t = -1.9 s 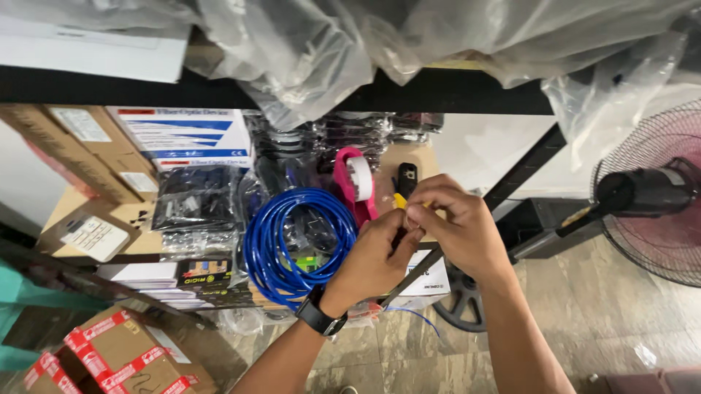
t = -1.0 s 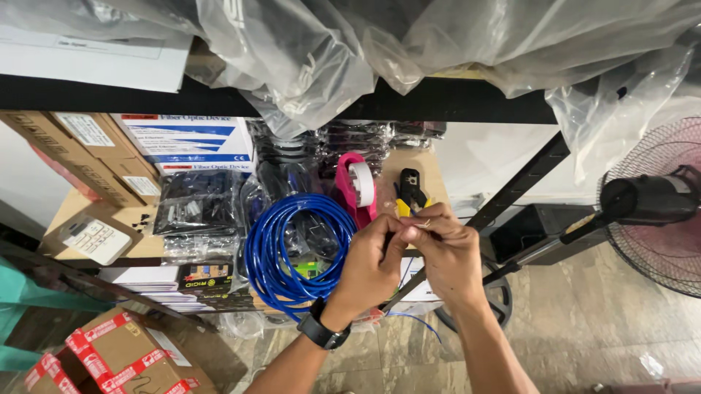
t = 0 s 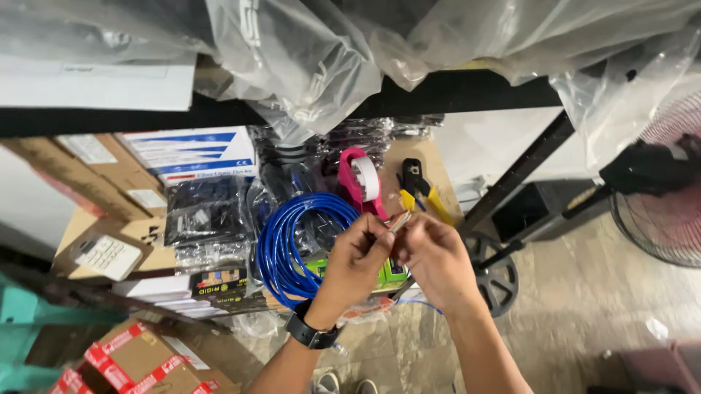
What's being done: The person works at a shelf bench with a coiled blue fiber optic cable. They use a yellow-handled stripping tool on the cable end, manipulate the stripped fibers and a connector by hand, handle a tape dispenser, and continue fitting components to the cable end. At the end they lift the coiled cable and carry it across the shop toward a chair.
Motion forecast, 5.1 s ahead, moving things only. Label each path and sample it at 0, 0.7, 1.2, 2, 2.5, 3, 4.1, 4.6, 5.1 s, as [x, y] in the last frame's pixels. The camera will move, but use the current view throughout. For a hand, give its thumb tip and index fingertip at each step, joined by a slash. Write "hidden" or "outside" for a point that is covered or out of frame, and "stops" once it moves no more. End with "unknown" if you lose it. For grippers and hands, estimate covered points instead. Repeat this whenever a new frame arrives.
left hand: [391, 236]/[389, 243] [404, 274]/[391, 274] [407, 294]/[410, 291] [403, 290]/[396, 290] [403, 295]/[399, 295] [402, 290]/[401, 289] [401, 290]/[397, 288] [398, 284]/[390, 288] [388, 283]/[385, 287]
right hand: [415, 223]/[400, 232] [415, 252]/[412, 269] [424, 273]/[417, 280] [422, 300]/[413, 287] [426, 288]/[426, 267] [424, 285]/[434, 270] [403, 276]/[402, 272] [420, 263]/[416, 278] [459, 254]/[439, 253]

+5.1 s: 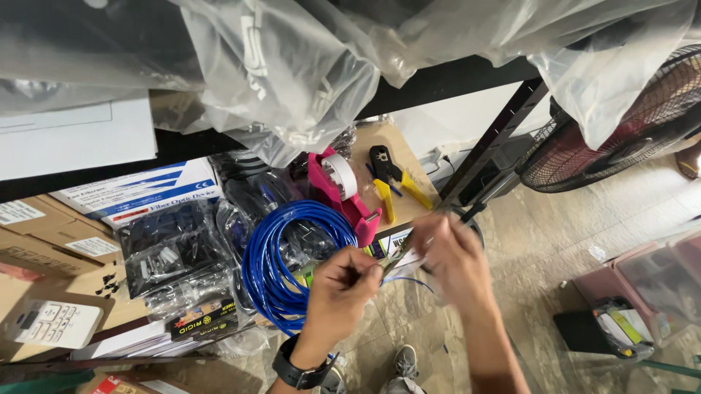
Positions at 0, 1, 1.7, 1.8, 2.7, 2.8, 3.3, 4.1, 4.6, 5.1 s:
yellow-handled crimping tool: [391, 177] [403, 178] [411, 227] [409, 230] [402, 232] [401, 232] [401, 232] [402, 230] [395, 233] [416, 199]
left hand: [378, 268]/[376, 273] [392, 260]/[388, 263] [397, 263]/[397, 263] [398, 261]/[396, 261] [395, 255]/[395, 253] [395, 256]/[395, 253] [396, 250]/[396, 251] [391, 251]/[395, 252] [391, 255]/[390, 257] [380, 252]/[379, 259]
right hand: [439, 225]/[420, 228] [425, 200]/[412, 184] [433, 282]/[412, 230] [432, 285]/[408, 230] [412, 278]/[404, 256] [406, 273]/[404, 253] [406, 273]/[404, 254] [393, 267]/[394, 246] [393, 269]/[396, 256] [406, 223]/[415, 183]

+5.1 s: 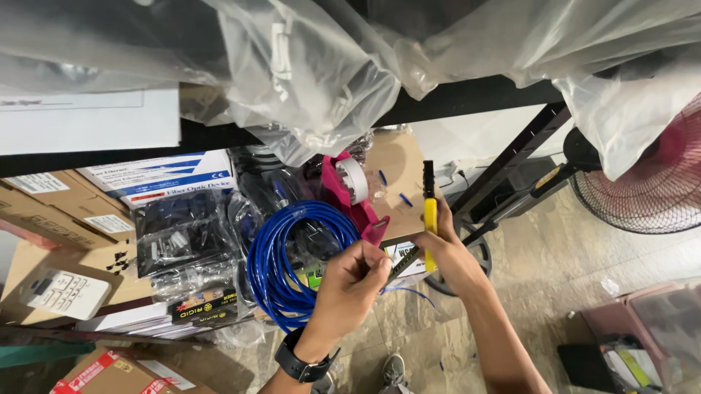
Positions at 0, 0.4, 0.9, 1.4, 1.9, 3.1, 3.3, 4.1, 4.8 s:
yellow-handled crimping tool: [429, 212] [406, 194] stops
small clear cable connector: hidden hidden hidden [408, 226] [405, 253] [407, 263] [407, 263] [394, 247] [318, 241]
left hand: [387, 261]/[386, 268] [384, 266]/[382, 273] [385, 263]/[384, 270] [394, 263]/[391, 267] [397, 265]/[395, 270] [402, 273]/[390, 251] [402, 274]/[390, 251] [385, 240]/[387, 252] [317, 245]/[320, 228]
right hand: [416, 235]/[430, 195] [387, 219]/[406, 198] [379, 201]/[371, 193] [419, 229]/[409, 222] [416, 251]/[410, 245] [421, 262]/[408, 256] [419, 261]/[408, 256] [400, 251]/[402, 226] [338, 261]/[336, 249]

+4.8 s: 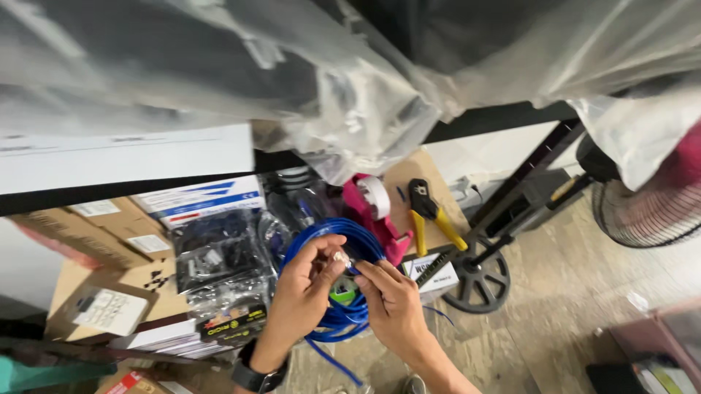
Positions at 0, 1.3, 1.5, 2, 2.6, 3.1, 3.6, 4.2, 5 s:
small clear cable connector: [341, 258] hidden hidden [328, 280] [337, 272] [346, 266] [395, 284] hidden hidden
left hand: [340, 262]/[342, 245] [312, 298]/[324, 282] [312, 290]/[322, 282] [310, 290]/[322, 273] [321, 293]/[331, 282] [346, 277]/[349, 253] [399, 293]/[398, 276] [402, 282]/[400, 272] [409, 269]/[424, 252]
right hand: [361, 278]/[359, 265] [350, 289]/[341, 278] [340, 278]/[335, 280] [344, 285]/[338, 293] [344, 281]/[339, 286] [356, 282]/[347, 269] [388, 285]/[387, 281] [397, 279]/[392, 273] [404, 242]/[433, 210]

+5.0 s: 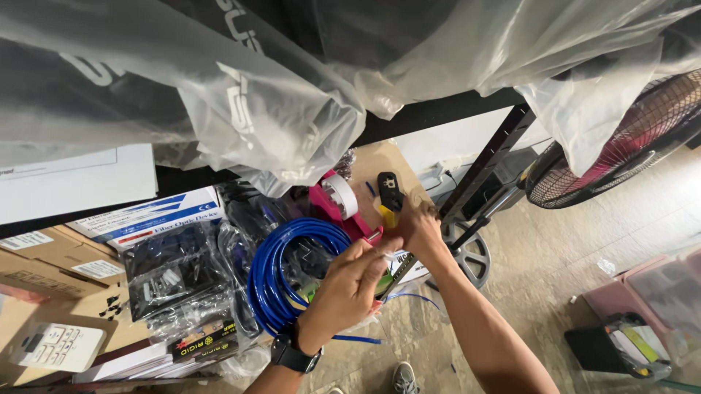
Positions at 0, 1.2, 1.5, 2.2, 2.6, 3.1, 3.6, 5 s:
yellow-handled crimping tool: [393, 205] [397, 270] [398, 270] [391, 276] [401, 261] [398, 261] [386, 262] [391, 257]
left hand: [383, 261]/[396, 243] [358, 239]/[364, 235] [361, 241]/[367, 240] [362, 242]/[366, 242] [353, 245]/[365, 247] [345, 247]/[357, 244] [332, 251]/[339, 240] [342, 239]/[344, 257]
right hand: [380, 233]/[406, 198] [406, 312]/[388, 247] [409, 313]/[389, 245] [395, 327]/[384, 249] [414, 300]/[381, 258] [409, 300]/[381, 259] [392, 294]/[358, 264] [402, 279]/[406, 243]

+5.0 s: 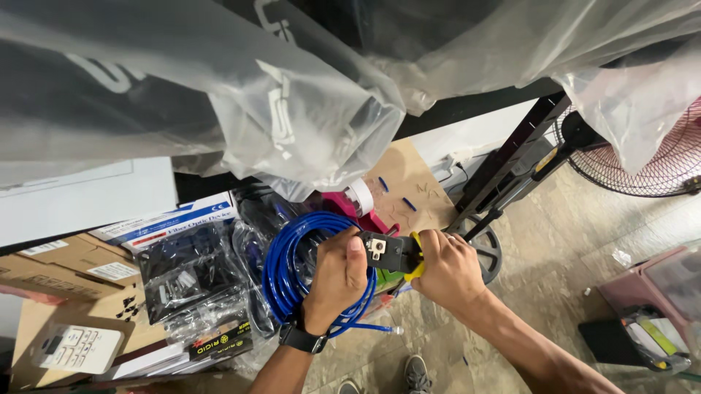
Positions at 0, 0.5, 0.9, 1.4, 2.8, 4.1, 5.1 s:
coiled blue cable: [318, 274] [316, 272] [315, 273] [316, 273] [315, 275] outside outside
yellow-handled crimping tool: [406, 255] [416, 266] [417, 273] [418, 258] [393, 197] hidden hidden
left hand: [358, 238]/[360, 256] [358, 253]/[362, 261] [358, 258]/[364, 262] [371, 247]/[366, 255] [335, 358]/[356, 307] outside outside
right hand: [417, 277]/[422, 240] [427, 281]/[435, 247] [429, 285]/[438, 249] [435, 269]/[436, 238] [382, 214]/[410, 188] outside outside

